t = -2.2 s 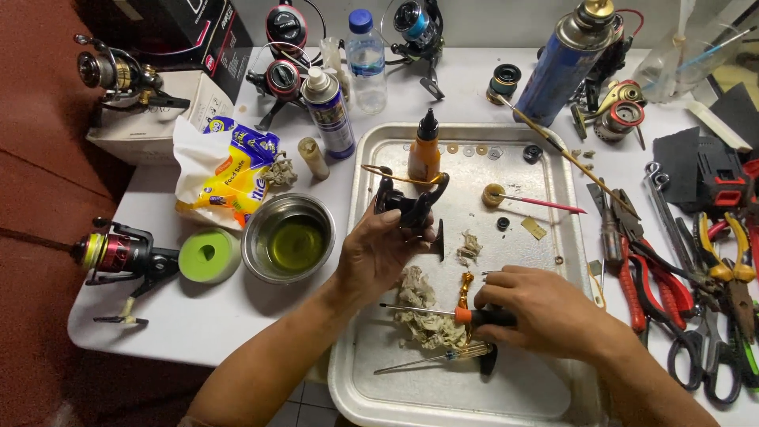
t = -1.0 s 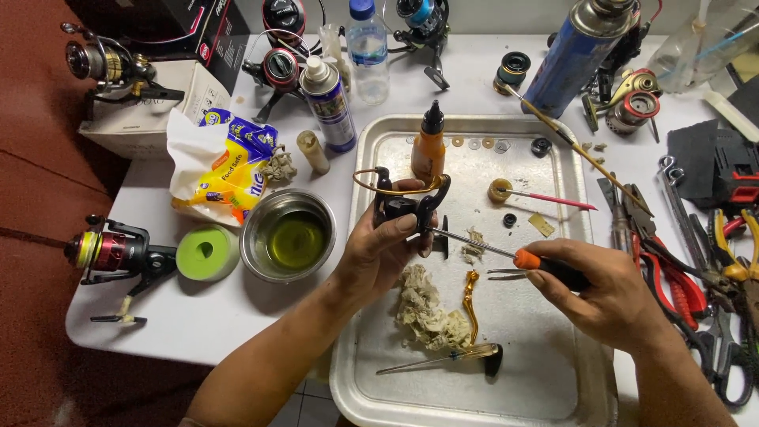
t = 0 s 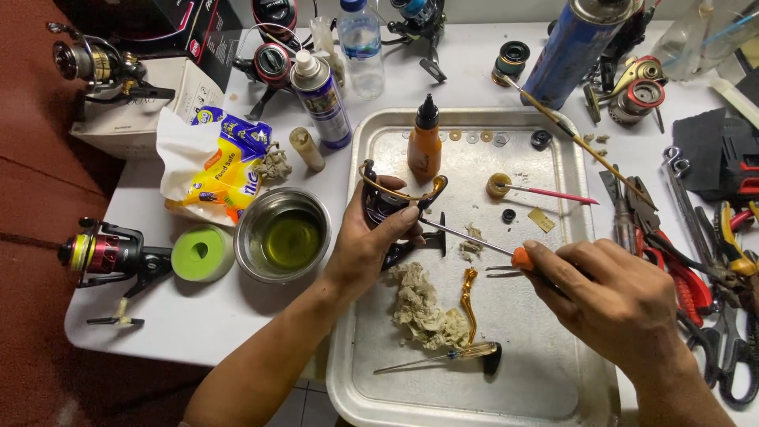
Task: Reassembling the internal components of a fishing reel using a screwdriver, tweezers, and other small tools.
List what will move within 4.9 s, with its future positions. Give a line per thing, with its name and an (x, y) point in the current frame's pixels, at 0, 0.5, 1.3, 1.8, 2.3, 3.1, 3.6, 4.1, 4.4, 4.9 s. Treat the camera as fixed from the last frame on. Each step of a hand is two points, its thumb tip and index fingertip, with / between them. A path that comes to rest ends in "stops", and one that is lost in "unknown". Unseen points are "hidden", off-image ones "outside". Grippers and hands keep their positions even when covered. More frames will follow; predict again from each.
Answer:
orange and black screwdriver: (522, 257) (516, 261) (502, 259) stops
left hand: (412, 211)/(402, 188) (413, 213)/(402, 189) (406, 201)/(391, 188) (408, 200)/(395, 190) (398, 199)/(406, 186) (404, 201)/(403, 187) (413, 203)/(400, 184) (403, 197)/(395, 191) stops
right hand: (518, 264)/(526, 247) (519, 282)/(513, 255) (512, 284)/(501, 240) (514, 281)/(503, 248) (516, 283)/(506, 251) (519, 281)/(510, 251) (516, 278)/(503, 250) (509, 278)/(503, 252) (512, 277)/(500, 251) (507, 277)/(501, 240)

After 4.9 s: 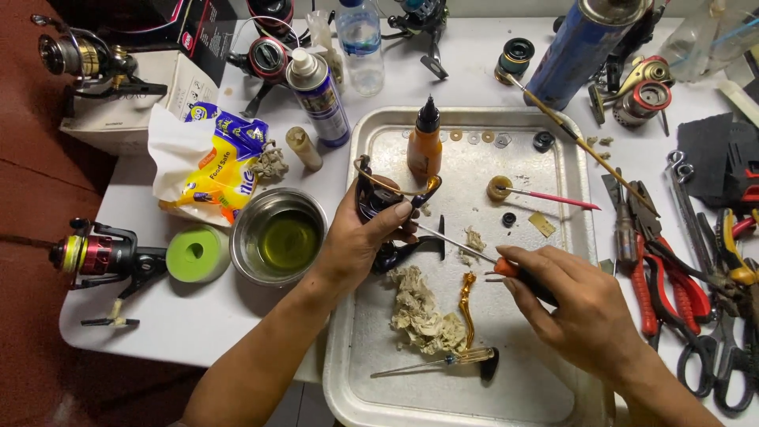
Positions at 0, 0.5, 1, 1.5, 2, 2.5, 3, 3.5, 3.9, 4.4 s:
dark reel rotor with gold bail wire: (387, 203) (404, 220) (415, 238) (403, 255) (401, 229) (410, 228) (402, 235) (380, 216) stops
orange and black screwdriver: (505, 267) (482, 324) stops
thin screwdriver with clear handle: (449, 359) (449, 359) (449, 359) (449, 369) (539, 266) (540, 275) (533, 278) (506, 276) (493, 279) (505, 277)
left hand: (408, 206)/(400, 185) (383, 208)/(408, 188) (426, 265)/(430, 218) (402, 283)/(428, 214) (404, 232)/(403, 210) (413, 237)/(411, 214) (423, 261)/(405, 222) (401, 229)/(388, 205) (397, 222)/(387, 201) (394, 223)/(385, 202)
right hand: (506, 286)/(501, 249) (485, 341)/(475, 316) (502, 252)/(519, 246) (461, 377)/(469, 358) (551, 278)/(546, 266) (551, 288)/(544, 269) (543, 286)/(526, 277) (511, 293)/(500, 265) (499, 293)/(480, 262) (533, 283)/(508, 260)

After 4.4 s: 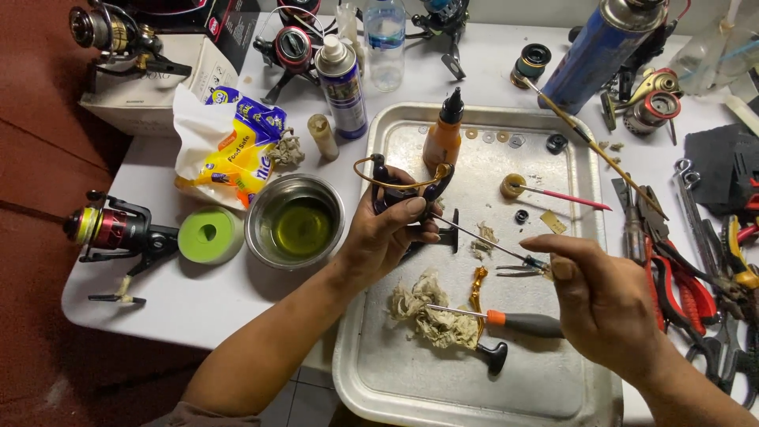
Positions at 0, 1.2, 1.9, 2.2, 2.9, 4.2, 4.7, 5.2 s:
dark reel rotor with gold bail wire: (402, 195) (419, 201) (420, 202) (419, 201) (437, 219) (432, 209) (465, 232) (467, 234)
thin screwdriver with clear handle: (530, 261) (561, 257) (558, 253) (557, 251) (548, 269) (518, 268) (527, 277) (527, 276)
left hand: (421, 205)/(409, 187) (436, 220)/(425, 194) (437, 219)/(426, 195) (437, 220)/(426, 195) (452, 233)/(445, 210) (432, 212)/(441, 189) (468, 248)/(475, 216) (468, 249)/(476, 221)
right hand: (560, 266)/(532, 245) (584, 259)/(572, 215) (573, 254)/(582, 213) (568, 255)/(580, 212) (506, 273)/(504, 255) (482, 260)/(477, 241) (487, 263)/(494, 233) (493, 260)/(494, 232)

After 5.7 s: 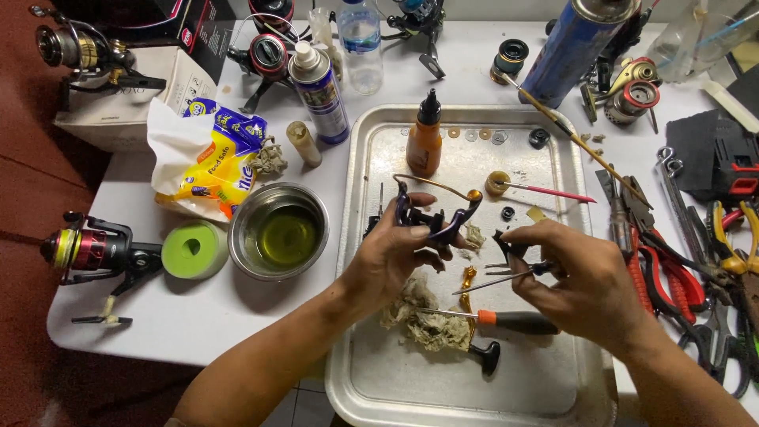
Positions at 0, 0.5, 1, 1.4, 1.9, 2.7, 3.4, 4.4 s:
dark reel rotor with gold bail wire: (429, 222) (436, 238) (461, 259) (474, 260) (476, 261) (433, 230) (427, 227) (440, 238)
thin screwdriver with clear handle: (537, 269) (549, 253) (549, 273) (560, 266) (553, 264) (514, 291) stops
small black rotor cover: (504, 246) (510, 292) stops
pink-handled brush: (551, 192) (551, 192) (551, 192) (551, 192) (551, 192) (550, 190) (566, 179) (569, 162)
left hand: (423, 233)/(430, 205) (416, 222)/(433, 200) (435, 223)/(462, 213) (476, 298)/(476, 225) (475, 299)/(475, 244) (457, 265)/(424, 209) (451, 258)/(419, 209) (469, 274)/(444, 214)
right hand: (510, 265)/(510, 238) (519, 269)/(519, 232) (502, 283)/(509, 248) (515, 272)/(516, 243) (519, 277)/(518, 242) (555, 209)/(557, 184) (551, 193)/(544, 173) (568, 166)/(559, 157)

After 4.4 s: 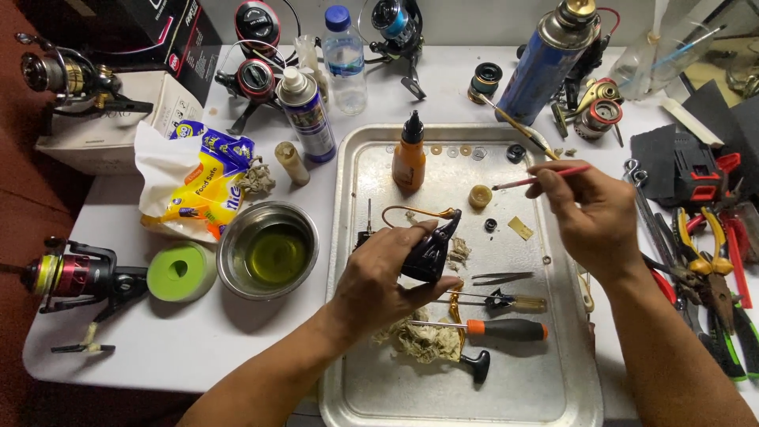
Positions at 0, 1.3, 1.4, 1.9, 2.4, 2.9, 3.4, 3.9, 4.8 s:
dark reel rotor with gold bail wire: (427, 251) (446, 265) (448, 267) (450, 269) (447, 268) (448, 272) (449, 273) (453, 281) (456, 284)
pink-handled brush: (543, 177) (534, 266) (533, 264) (534, 270) (532, 287) (533, 285) (528, 289) (535, 287) (535, 277)
left hand: (456, 285)/(430, 228) (459, 284)/(451, 238) (458, 285)/(450, 239) (460, 288)/(454, 239) (464, 286)/(451, 236) (462, 288)/(453, 242) (462, 288)/(455, 242) (464, 303)/(461, 250) (465, 302)/(461, 253)
right hand: (542, 180)/(533, 172) (539, 269)/(510, 264) (536, 265)/(506, 268) (536, 271)/(511, 268) (529, 293)/(513, 275) (530, 287)/(518, 275) (519, 293)/(512, 280) (530, 289)/(518, 280) (539, 277)/(519, 278)

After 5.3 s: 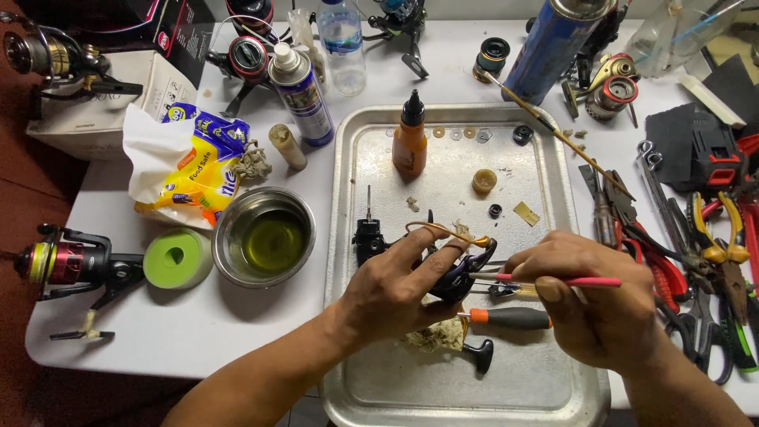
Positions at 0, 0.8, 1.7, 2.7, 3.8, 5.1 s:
dark reel rotor with gold bail wire: (455, 274) (456, 272) (453, 271) (457, 275) (406, 238) (406, 235)
pink-handled brush: (544, 280) (540, 290) (535, 286) (532, 296) (544, 213) (518, 218)
left hand: (464, 297)/(459, 240) (463, 290)/(459, 239) (465, 292)/(460, 238) (466, 296)/(463, 242) (427, 254)/(399, 199) (424, 251)/(401, 190)
right hand: (546, 283)/(524, 271) (534, 295)/(518, 278) (526, 288)/(517, 276) (523, 301)/(508, 286) (543, 225)/(526, 209) (504, 222)/(513, 209)

